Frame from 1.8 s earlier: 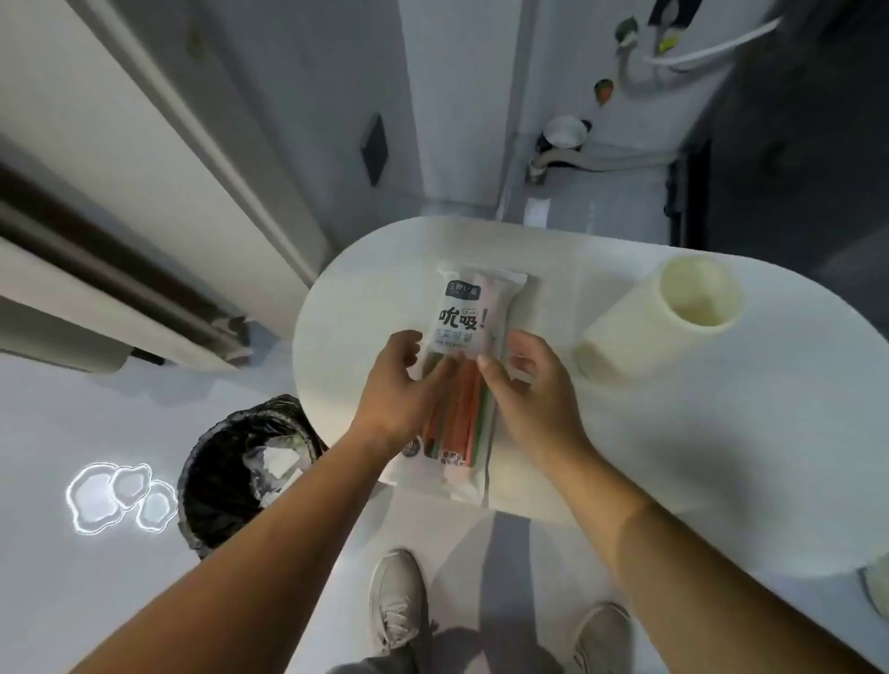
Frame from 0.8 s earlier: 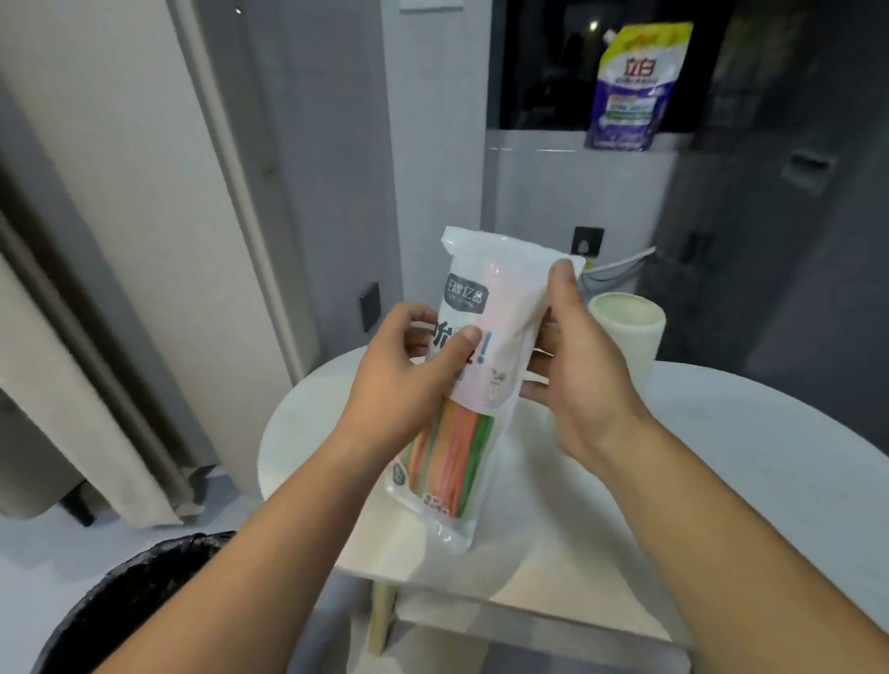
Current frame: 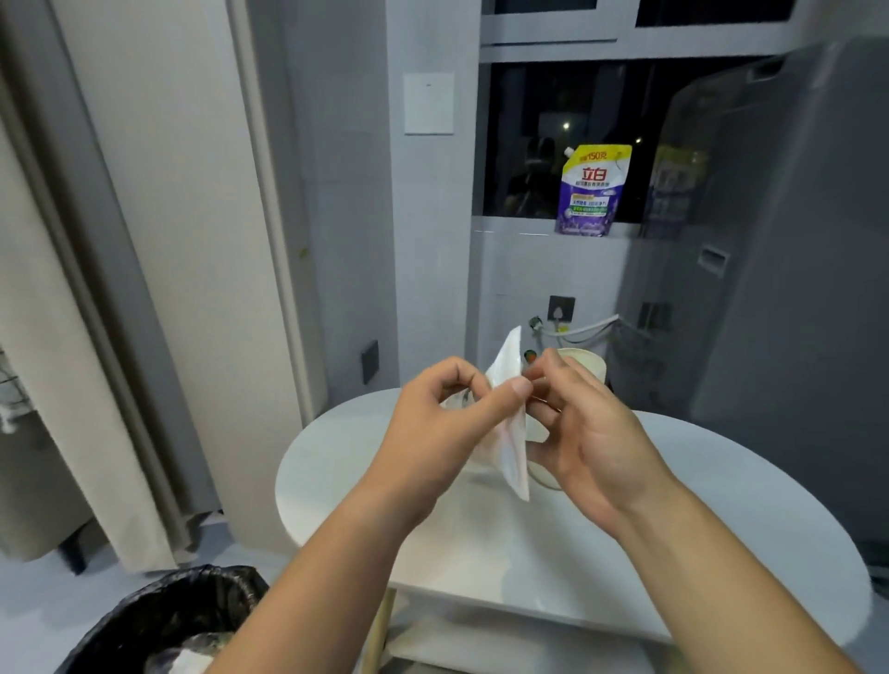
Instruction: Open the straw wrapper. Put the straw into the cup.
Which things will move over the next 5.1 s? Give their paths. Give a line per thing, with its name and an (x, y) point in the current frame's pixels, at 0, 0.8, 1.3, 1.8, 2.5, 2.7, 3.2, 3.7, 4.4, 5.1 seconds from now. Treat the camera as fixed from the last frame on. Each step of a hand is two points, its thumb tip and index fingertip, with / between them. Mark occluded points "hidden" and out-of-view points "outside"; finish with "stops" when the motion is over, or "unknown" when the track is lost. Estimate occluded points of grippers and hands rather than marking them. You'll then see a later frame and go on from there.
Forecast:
plastic straw packet: (500, 424) (470, 470) (469, 467) (476, 462) (474, 451) (474, 446) (454, 424) (429, 419) (423, 371) (392, 406)
left hand: (525, 383)/(484, 416) (492, 448)/(468, 446) (484, 439)/(467, 446) (484, 441)/(486, 451) (469, 421)/(472, 437) (460, 415)/(455, 417) (440, 403)/(479, 439) (427, 384)/(459, 389) (497, 394)/(478, 378) (460, 398)/(452, 387)
right hand: (542, 360)/(524, 386) (494, 424)/(476, 430) (493, 427)/(473, 433) (489, 425)/(478, 449) (498, 416)/(502, 429) (502, 423)/(507, 427) (523, 407)/(517, 401) (516, 438)/(501, 431) (567, 438)/(531, 433) (571, 412)/(561, 420)

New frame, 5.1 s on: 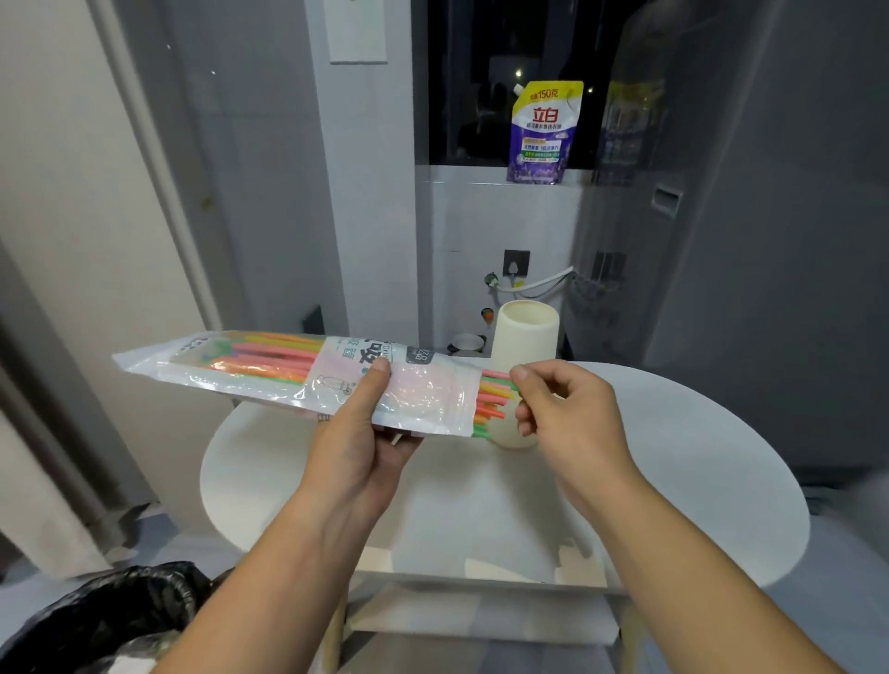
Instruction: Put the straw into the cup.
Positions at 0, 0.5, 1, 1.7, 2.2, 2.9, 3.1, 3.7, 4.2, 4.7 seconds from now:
plastic straw packet: (313, 378) (299, 381) (292, 389) (294, 397) (279, 398) (318, 390) (315, 389) (307, 386) (292, 393) (299, 397)
small bunch of green and pink straws: hidden (493, 376) (507, 370) (523, 352) (589, 306) (658, 248) (594, 276) (539, 293) stops
bunch of pink straws with one orange: hidden hidden hidden hidden hidden hidden hidden hidden (487, 364) (506, 362)
left hand: (395, 363)/(388, 351) (386, 363)/(380, 349) (379, 369)/(371, 361) (375, 371)/(372, 363) (359, 365)/(357, 358) (396, 368)/(390, 359) (393, 367)/(387, 356) (385, 361)/(380, 352) (375, 367)/(371, 356) (381, 370)/(374, 360)
right hand: (521, 369)/(510, 379) (526, 368)/(521, 370) (560, 354)/(549, 362) (565, 331)/(543, 357) (647, 270)/(613, 301) (687, 211)/(659, 252) (615, 232)/(603, 276) (586, 276)/(582, 326) (514, 345)/(529, 376) (521, 336)/(520, 363)

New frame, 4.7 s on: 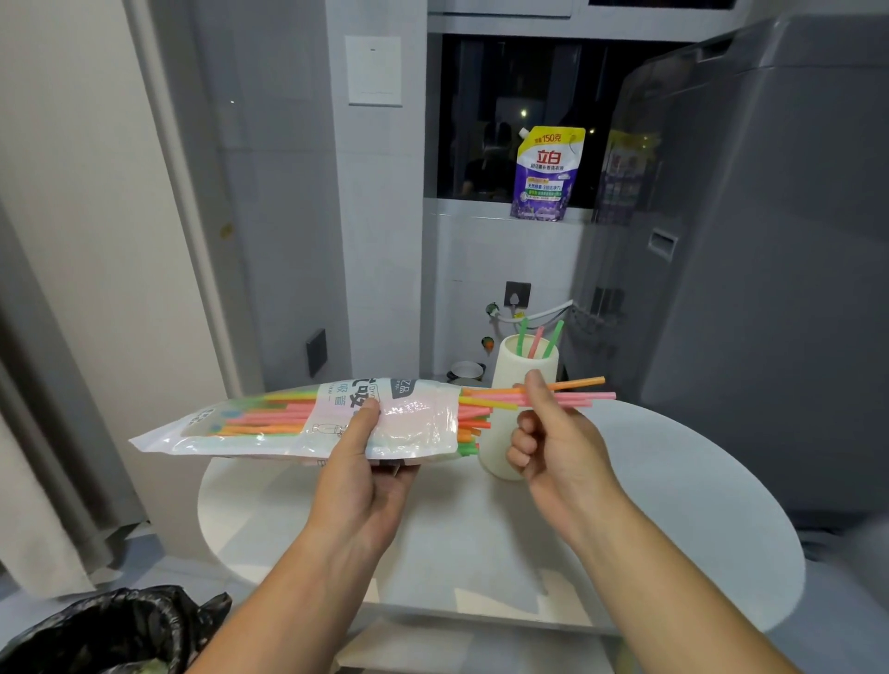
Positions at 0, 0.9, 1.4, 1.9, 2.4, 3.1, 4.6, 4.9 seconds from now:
plastic straw packet: (306, 422) (295, 424) (301, 426) (306, 423) (322, 420) (328, 420) (307, 422) (311, 422)
bunch of pink straws with one orange: (507, 396) (579, 347) (643, 318) (662, 299) (646, 293) (551, 341) (556, 334) (556, 334)
right hand: (523, 371)/(521, 397) (620, 311)/(598, 333) (697, 278)/(671, 301) (707, 255)/(682, 285) (666, 256)/(648, 285) (537, 296)/(562, 296) (509, 384)/(511, 405) (514, 382)/(498, 397)

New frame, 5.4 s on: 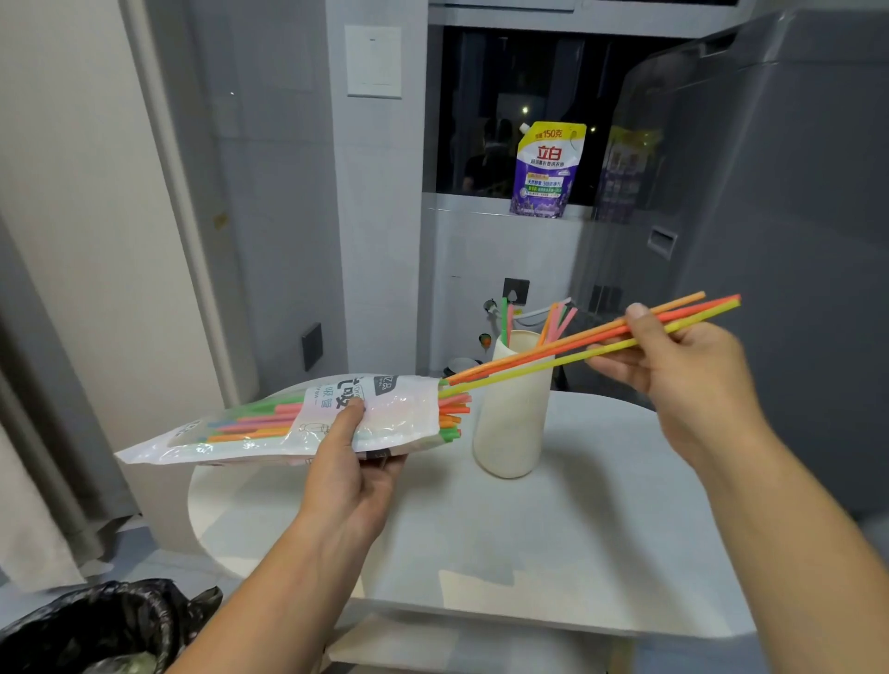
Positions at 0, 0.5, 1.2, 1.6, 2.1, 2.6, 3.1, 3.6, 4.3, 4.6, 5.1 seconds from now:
plastic straw packet: (292, 422) (308, 421) (319, 417) (312, 415) (300, 415) (296, 419) (298, 418) (302, 420) (295, 421) (308, 424) (308, 423)
bunch of orange, red and yellow straws: (589, 343) (675, 300) (549, 331) stops
left hand: (371, 395)/(364, 386) (388, 401)/(381, 390) (394, 399)/(385, 388) (389, 395)/(380, 384) (381, 394)/(374, 383) (379, 396)/(366, 384) (381, 397)/(370, 382) (386, 399)/(375, 385) (380, 398)/(367, 386) (390, 403)/(379, 391) (389, 403)/(376, 390)
right hand: (632, 308)/(613, 331) (716, 262)/(691, 295) (536, 289)/(554, 298) (546, 332)/(547, 363) (499, 390)/(492, 399) (502, 379)/(499, 391) (502, 378)/(511, 380) (495, 389)/(514, 387) (522, 381)/(531, 389) (497, 382)/(484, 405) (507, 375)/(498, 386)

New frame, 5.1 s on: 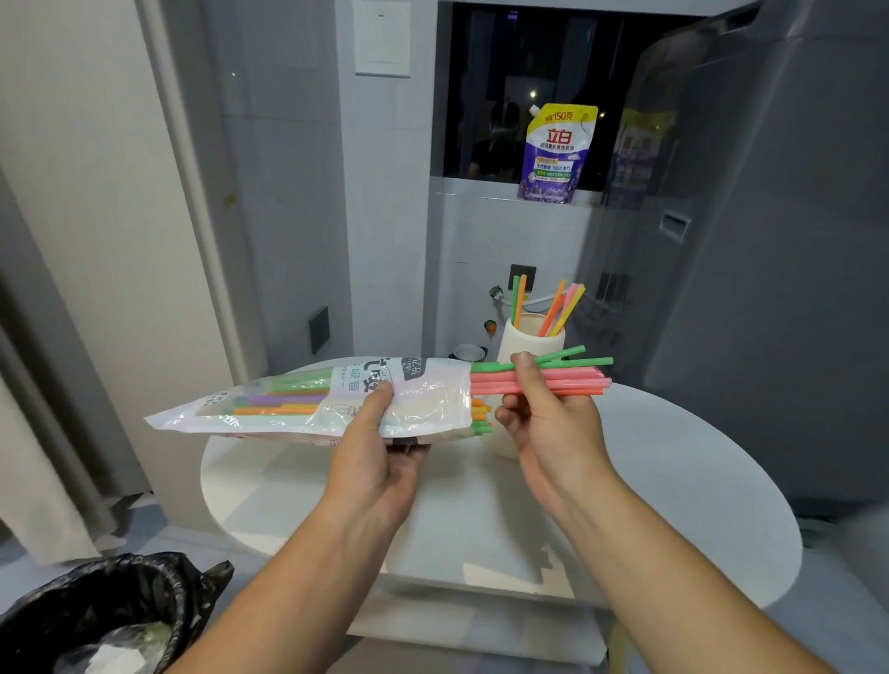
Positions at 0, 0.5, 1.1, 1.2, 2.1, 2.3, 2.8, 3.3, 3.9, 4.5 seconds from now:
plastic straw packet: (320, 400) (304, 402) (282, 405) (279, 406) (330, 397) (332, 396) (333, 396) (338, 399) (331, 396) (331, 394)
thick bunch of pink, red and green straws: (500, 378) (513, 360) (574, 337) (583, 334) (677, 274) (661, 271) (666, 262) (576, 285) (554, 301) (553, 310)
left hand: (399, 382)/(386, 370) (381, 376)/(375, 369) (362, 369)/(354, 365) (361, 370)/(354, 365) (404, 379)/(394, 368) (407, 379)/(397, 369) (407, 380)/(395, 370) (410, 383)/(396, 372) (404, 378)/(392, 368) (406, 378)/(399, 364)
right hand: (518, 355)/(509, 365) (556, 329)/(542, 343) (623, 305)/(614, 323) (637, 299)/(630, 319) (710, 234)/(698, 260) (685, 230)/(676, 261) (688, 213)/(685, 240) (571, 249)/(582, 264) (586, 255)/(587, 278) (488, 372)/(480, 381)

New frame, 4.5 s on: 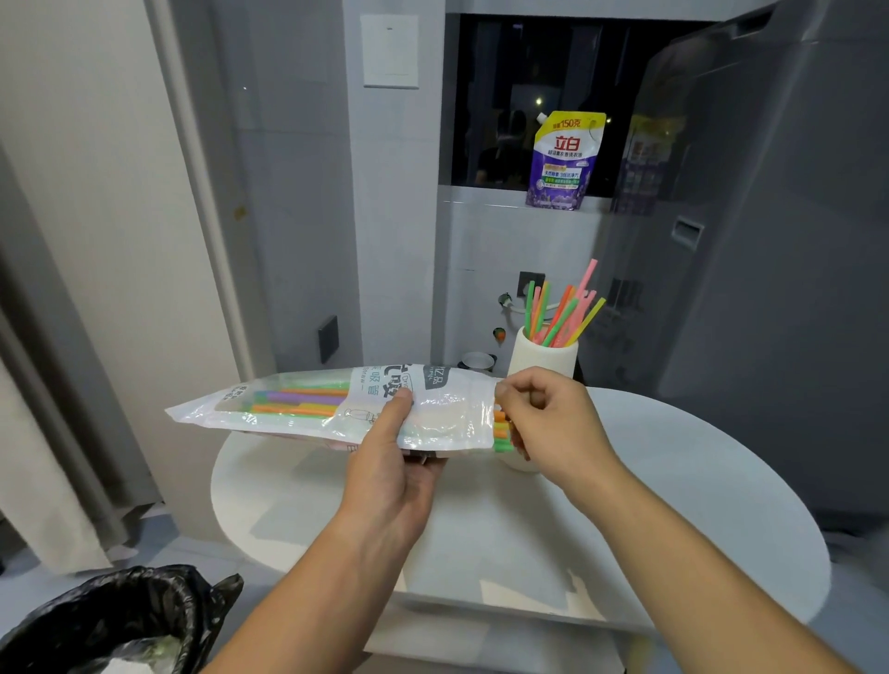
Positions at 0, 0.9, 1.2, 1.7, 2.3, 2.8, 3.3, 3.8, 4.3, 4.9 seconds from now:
plastic straw packet: (342, 407) (327, 404) (314, 385) (305, 349) (326, 403) (319, 405) (312, 405) stops
bunch of orange straws with one green: (501, 411) (498, 407) (503, 408) (508, 424) (497, 401) (503, 389) (507, 386) (519, 378) (610, 328) (688, 296)
left hand: (417, 391)/(410, 377) (408, 386)/(396, 373) (403, 373)/(387, 353) (411, 369)/(392, 344) (409, 391)/(397, 377) (404, 391)/(389, 376) (398, 386)/(381, 373) (402, 388)/(389, 377) (391, 386)/(380, 379) (393, 388)/(382, 381)
right hand: (500, 385)/(492, 394) (507, 395)/(503, 402) (512, 389)/(500, 409) (506, 397)/(501, 421) (507, 395)/(499, 398) (533, 382)/(527, 392) (528, 376)/(525, 390) (552, 355)/(535, 366) (658, 291)/(637, 320) (735, 258)/(714, 285)

